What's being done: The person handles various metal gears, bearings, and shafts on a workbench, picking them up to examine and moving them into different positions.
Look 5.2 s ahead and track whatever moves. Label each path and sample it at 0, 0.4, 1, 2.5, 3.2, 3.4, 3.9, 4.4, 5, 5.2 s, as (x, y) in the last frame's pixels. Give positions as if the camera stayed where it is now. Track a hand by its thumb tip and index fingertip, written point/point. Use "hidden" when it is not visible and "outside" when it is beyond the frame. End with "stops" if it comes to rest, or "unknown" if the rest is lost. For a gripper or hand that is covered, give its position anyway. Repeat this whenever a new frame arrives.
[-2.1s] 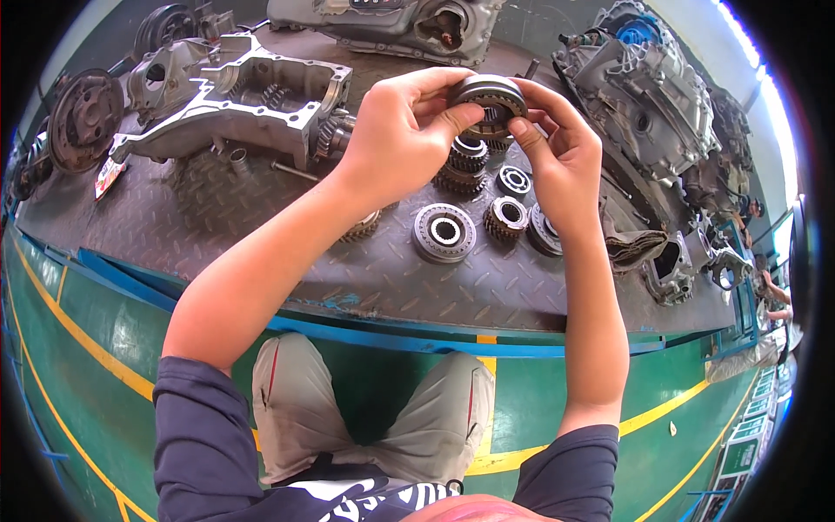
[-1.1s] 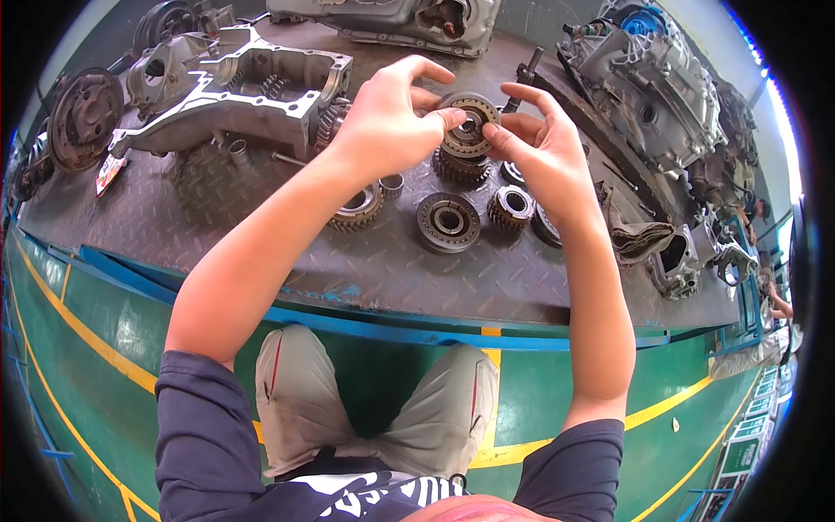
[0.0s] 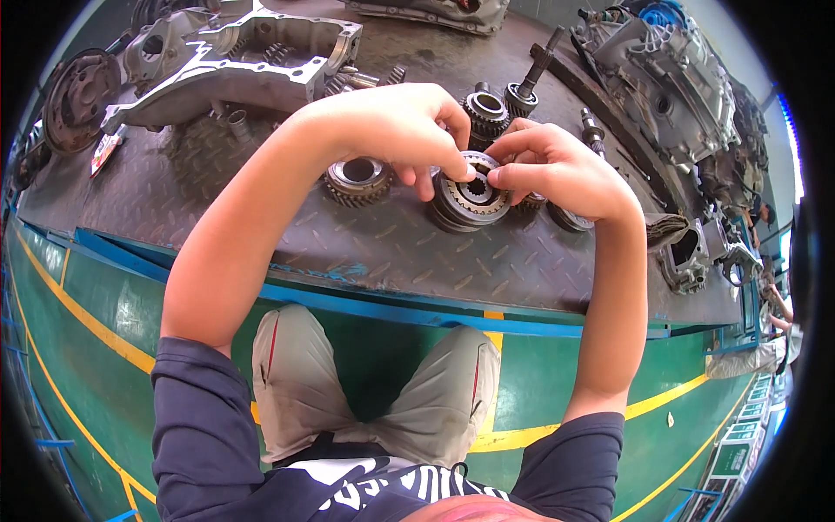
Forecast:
large helical gear with brass rim: (357, 179) (357, 179) (357, 179) (461, 160) (427, 121) (364, 107) (349, 199) (352, 210) stops
small helical gear: (530, 204) (530, 204) (530, 204) (530, 204) (530, 204) (530, 204) (530, 204) (530, 204) (538, 179) (585, 165)
left hand: (468, 180)/(452, 165) (465, 178)/(448, 164) (447, 117)/(440, 103) (462, 211)/(472, 129) (430, 143)/(440, 109) (305, 52)/(386, 95) (339, 257)/(366, 161) (312, 232)/(301, 155) (262, 200)/(254, 158) (257, 256)/(240, 214)
right hand: (490, 177)/(480, 168) (480, 172)/(473, 159) (514, 104)/(509, 96) (495, 112)/(486, 89) (515, 108)/(502, 80) (507, 113)/(499, 90) (551, 122)/(542, 110) (538, 183)/(521, 153) (542, 200)/(531, 162) (608, 179)/(562, 137)

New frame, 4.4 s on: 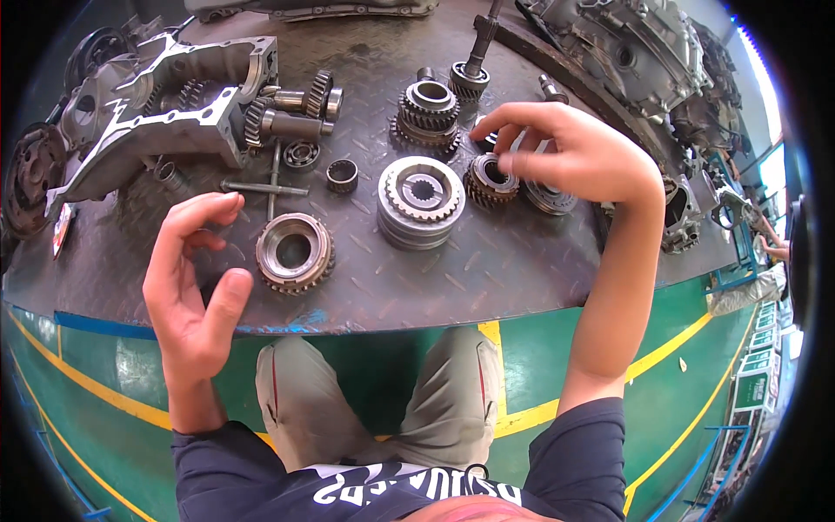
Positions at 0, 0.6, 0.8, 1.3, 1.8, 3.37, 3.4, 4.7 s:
small helical gear: (492, 179) (504, 169) (556, 146) (503, 166) (507, 164) (501, 214) (505, 214) (543, 249)
left hand: (261, 288)/(231, 203) (201, 266)/(183, 220) (217, 320)/(188, 280) (207, 329)/(168, 297) (189, 334)/(160, 303) (193, 321)/(179, 292) (193, 317)/(180, 289) (232, 321)/(210, 291)
right hand: (505, 171)/(481, 140) (513, 191)/(493, 148) (589, 161)/(525, 115) (503, 200)/(478, 145) (514, 208)/(486, 144) (502, 245)/(488, 186) (499, 243)/(486, 186) (585, 219)/(523, 154)

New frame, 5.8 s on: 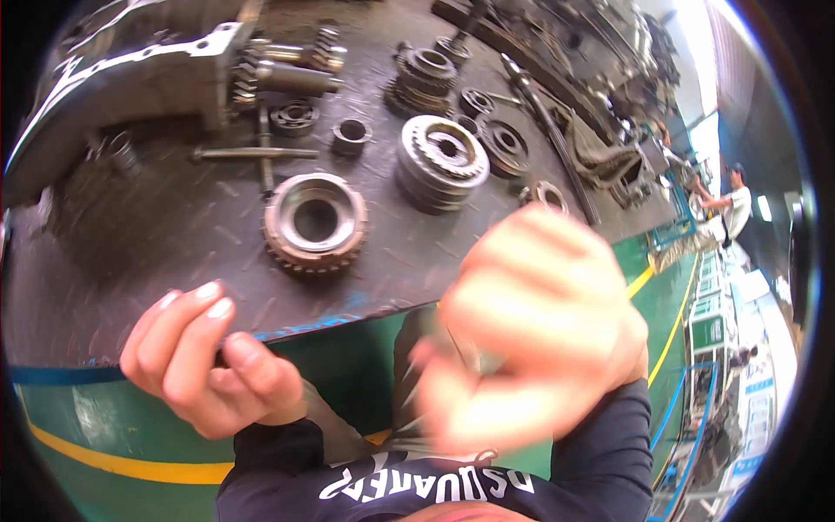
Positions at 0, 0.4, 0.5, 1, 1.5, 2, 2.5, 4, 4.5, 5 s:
steel synchronizer hub and sleeve: (444, 154) (444, 154) (444, 154) (444, 154) (444, 154) (444, 154) (444, 154) (468, 136) (458, 156) (468, 136)
large helical gear with brass rim: (314, 223) (314, 223) (314, 223) (314, 223) (315, 309) (273, 327) (304, 264) (335, 246) stops
left hand: (231, 333)/(209, 299) (232, 328)/(211, 290) (230, 334)/(207, 297) (233, 329)/(214, 296) (339, 358)/(233, 276) (285, 315)/(226, 282) (239, 321)/(190, 279) (68, 396)/(51, 360) unknown
right hand: (460, 347)/(477, 351) (496, 382)/(503, 395) (486, 401)/(492, 413) (413, 301)/(396, 265) (339, 371)/(338, 297) (331, 380)/(315, 328) (322, 312)/(281, 239) (475, 164)/(463, 74) (484, 209)/(419, 99) (475, 178)/(449, 88)

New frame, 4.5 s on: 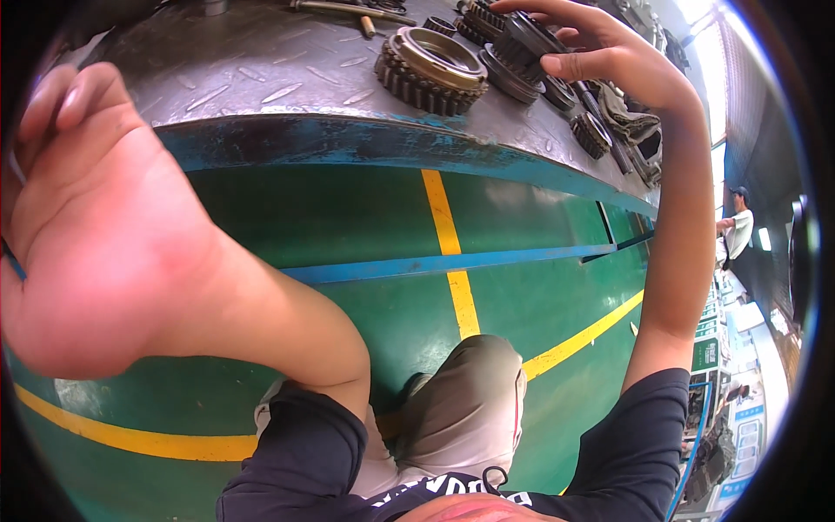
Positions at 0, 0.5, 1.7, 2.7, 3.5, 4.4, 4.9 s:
steel synchronizer hub and sleeve: (531, 39) (530, 45) (534, 44) (538, 46) (516, 54) (517, 59) (517, 60)
right hand: (552, 82)/(497, 4) (539, 69)/(509, 17) (545, 73)/(512, 3) (563, 62)/outside (535, 28)/outside (506, 70)/(529, 49) (509, 71)/(528, 50)

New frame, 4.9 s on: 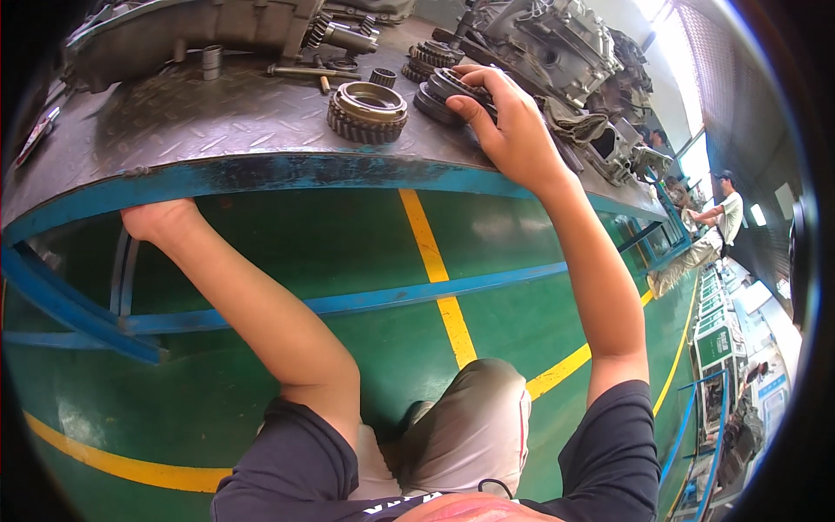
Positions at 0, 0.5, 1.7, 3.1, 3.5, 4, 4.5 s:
steel synchronizer hub and sleeve: (457, 93) (451, 93) (451, 117) (417, 12) (421, 40) (413, 45) (417, 49)
toothed brass synchronizer ring: (461, 86) (454, 87) (457, 114) hidden (426, 40) (416, 45) (419, 49)
left hand: (112, 188)/(117, 157) (105, 213)/(114, 195) (172, 139)/(147, 66) (402, 16)/outside (423, 28)/(406, 38) (412, 29)/(402, 51) (411, 32)/(399, 53)
right hand: (448, 103)/(466, 81) (445, 110)/(462, 91) (435, 143)/(462, 113) (420, 14)/(415, 10) (440, 31)/(418, 34) (437, 34)/(413, 42) (441, 35)/(418, 43)

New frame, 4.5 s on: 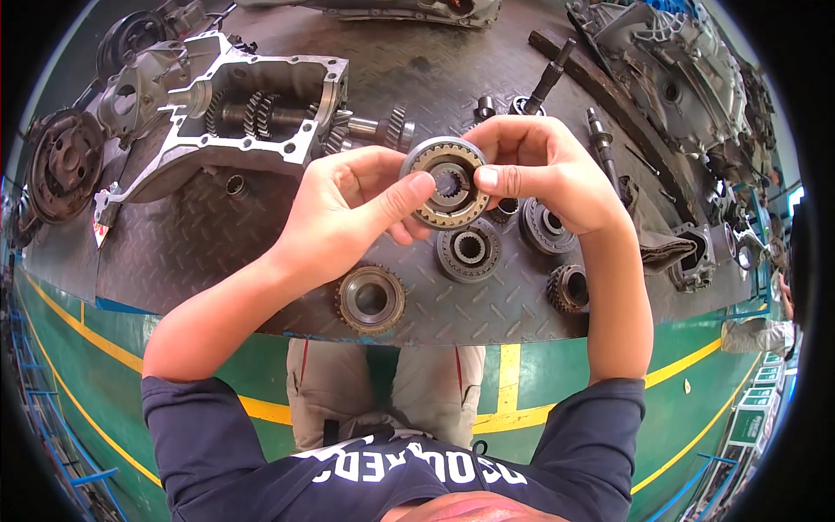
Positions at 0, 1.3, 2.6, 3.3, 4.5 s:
steel synchronizer hub and sleeve: (445, 183) (314, 232) (221, 254) stops
dark helical gear with steel collar: hidden (495, 152) (453, 280) stops
toothed brass synchronizer ring: (446, 185) hidden (223, 248) (211, 247) (438, 266)
left hand: (428, 178)/(430, 172) (291, 248)/(288, 207) (204, 282)/(214, 258) (226, 262)/(197, 239) (431, 302)/(448, 240)
right hand: (471, 178)/(455, 157) (496, 181)/(482, 128) (462, 313)/(438, 263) (479, 303)/(496, 247) (480, 293)/(494, 243)

